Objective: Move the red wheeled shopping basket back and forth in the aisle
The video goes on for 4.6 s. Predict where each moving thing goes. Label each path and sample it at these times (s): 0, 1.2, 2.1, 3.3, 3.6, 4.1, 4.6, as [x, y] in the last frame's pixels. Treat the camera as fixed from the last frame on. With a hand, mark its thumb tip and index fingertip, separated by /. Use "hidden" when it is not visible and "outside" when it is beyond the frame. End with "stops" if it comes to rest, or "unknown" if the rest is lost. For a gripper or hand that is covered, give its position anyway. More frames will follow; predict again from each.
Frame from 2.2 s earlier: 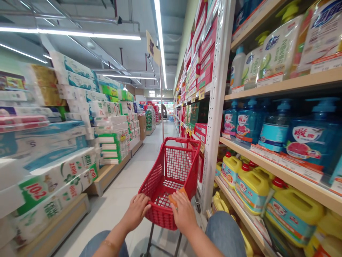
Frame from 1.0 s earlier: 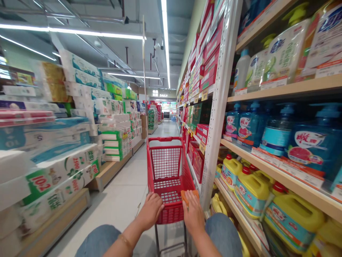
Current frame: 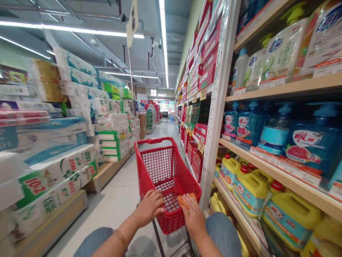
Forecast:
red wheeled shopping basket: [166, 184] [158, 185] [151, 190] [155, 191] [157, 189] [159, 188] [159, 186]
small orange cloth: [186, 200] [185, 201] [183, 190] [173, 185] [169, 184] [150, 180] [170, 177]
left hand: [166, 212]/[166, 207] [162, 188]/[162, 190] [159, 187]/[158, 190] [148, 180]/[147, 185] [146, 184]/[147, 179] [134, 176]/[129, 180] [137, 175]/[130, 182]
right hand: [183, 207]/[181, 196] [183, 210]/[183, 196] [177, 193]/[179, 184] [166, 187]/[168, 178] [166, 188]/[166, 178] [146, 184]/[147, 174] [165, 179]/[166, 172]

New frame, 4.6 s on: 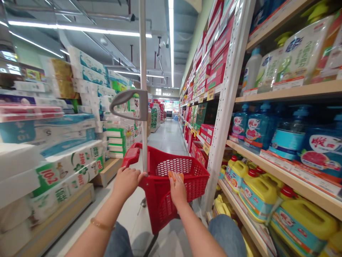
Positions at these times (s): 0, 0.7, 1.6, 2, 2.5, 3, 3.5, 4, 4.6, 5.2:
red wheeled shopping basket: [166, 184] [173, 178] [175, 176] [167, 179] [164, 179] [166, 180] [170, 181] [172, 180] [173, 182] [173, 179]
small orange cloth: [176, 176] [172, 177] [163, 175] [175, 180] [176, 184] [169, 177] [165, 171] [171, 168] [170, 169] [178, 170]
left hand: [145, 173]/[138, 179] [150, 171]/[149, 180] [152, 172]/[156, 174] [155, 172]/[159, 170] [157, 170]/[159, 165] [157, 166]/[158, 167] [157, 170]/[156, 173] [160, 172]/[157, 175] [161, 174]/[156, 182] [164, 172]/[160, 179]
right hand: [172, 178]/[172, 172] [169, 179]/[171, 169] [158, 182]/[159, 170] [177, 182]/[172, 174] [171, 194]/[171, 179] [161, 186]/[163, 172] [157, 175]/[160, 166] [161, 173]/[164, 165] [164, 172]/[165, 164] [173, 174]/[174, 165]

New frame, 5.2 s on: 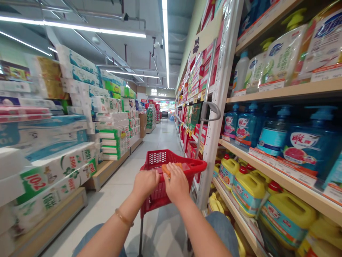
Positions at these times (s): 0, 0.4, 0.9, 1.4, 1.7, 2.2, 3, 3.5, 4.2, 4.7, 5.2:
red wheeled shopping basket: [166, 178] [166, 176] [165, 176] [163, 179] [160, 181] [157, 183] [159, 189] [160, 189] [163, 183] [168, 182] [169, 180]
small orange cloth: [170, 169] [173, 168] [175, 168] [183, 171] [174, 174] [177, 175] [187, 174] [173, 179] [182, 171] [165, 179] [158, 185]
left hand: [157, 172]/[154, 179] [157, 173]/[158, 180] [155, 173]/[160, 176] [165, 178]/[166, 172] [164, 178]/[168, 176] [164, 175]/[167, 181] [160, 181]/[158, 188] [152, 184]/[150, 190] [152, 184]/[149, 189] [154, 186]/[151, 190] [151, 190]/[150, 194]
right hand: [166, 174]/[167, 164] [167, 173]/[168, 165] [169, 173]/[170, 165] [177, 173]/[178, 166] [166, 180]/[168, 171] [167, 182]/[169, 171] [181, 180]/[181, 171] [167, 187]/[167, 177] [176, 176]/[177, 169] [160, 185]/[160, 176] [154, 191]/[153, 182]

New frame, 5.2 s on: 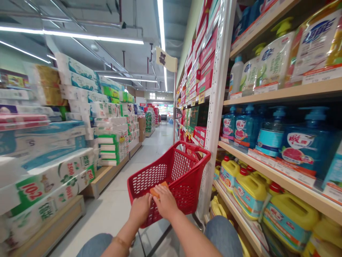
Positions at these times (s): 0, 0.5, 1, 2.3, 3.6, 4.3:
red wheeled shopping basket: [169, 184] [170, 182] [168, 179] [163, 179] [162, 179] [160, 181]
small orange cloth: [158, 190] [157, 192] [164, 194] [175, 194] [182, 190] [181, 195]
left hand: [151, 195]/[150, 200] [152, 200]/[151, 206] [159, 203]/[160, 205] [157, 196]/[157, 202] [167, 199]/[167, 198] [167, 199]/[164, 195]
right hand: [154, 197]/[153, 187] [153, 202]/[152, 190] [159, 202]/[158, 191] [167, 202]/[170, 190] [177, 192]/[177, 186] [175, 198]/[175, 191]

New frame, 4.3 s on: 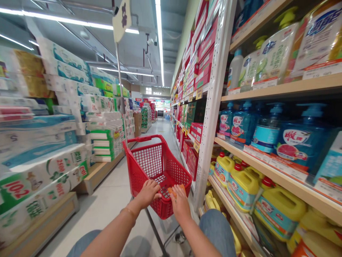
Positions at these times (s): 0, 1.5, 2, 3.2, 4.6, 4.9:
red wheeled shopping basket: [156, 177] [140, 183] [136, 185] [148, 186] [154, 183] [159, 181]
small orange cloth: [176, 191] [173, 189] [167, 185] [166, 180] [159, 174] [152, 173]
left hand: [163, 194]/[160, 191] [151, 183]/[148, 187] [152, 186]/[150, 190] [152, 180]/[148, 182] [135, 176]/[127, 176] [142, 176]/[137, 175]
right hand: [171, 194]/[171, 186] [169, 194]/[170, 184] [161, 191]/[162, 181] [162, 184]/[163, 176] [156, 175]/[156, 169] [147, 177]/[147, 168]

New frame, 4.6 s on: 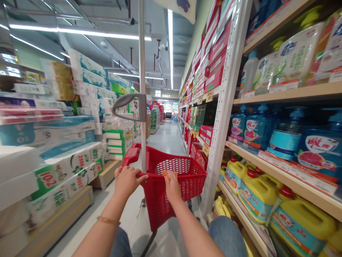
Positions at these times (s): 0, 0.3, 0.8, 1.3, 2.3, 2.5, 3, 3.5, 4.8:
red wheeled shopping basket: [165, 183] [169, 182] [171, 176] [172, 175] [164, 177] [163, 177] [163, 180] [163, 177] [170, 179]
small orange cloth: [169, 175] [163, 173] [171, 175] [168, 175] [175, 178] [169, 176] [184, 175] [181, 166] [167, 168]
left hand: [147, 175]/[141, 175] [154, 176]/[150, 175] [150, 171]/[149, 179] [159, 173]/[160, 179] [157, 165]/[159, 164] [157, 165]/[159, 164] [153, 164]/[153, 165] [156, 166]/[152, 172] [159, 171]/[157, 175]
right hand: [167, 176]/[167, 170] [159, 176]/[158, 168] [166, 177]/[169, 168] [164, 179]/[163, 169] [173, 184]/[171, 172] [158, 182]/[160, 170] [176, 179]/[176, 168] [173, 166]/[174, 160] [163, 170]/[163, 164]

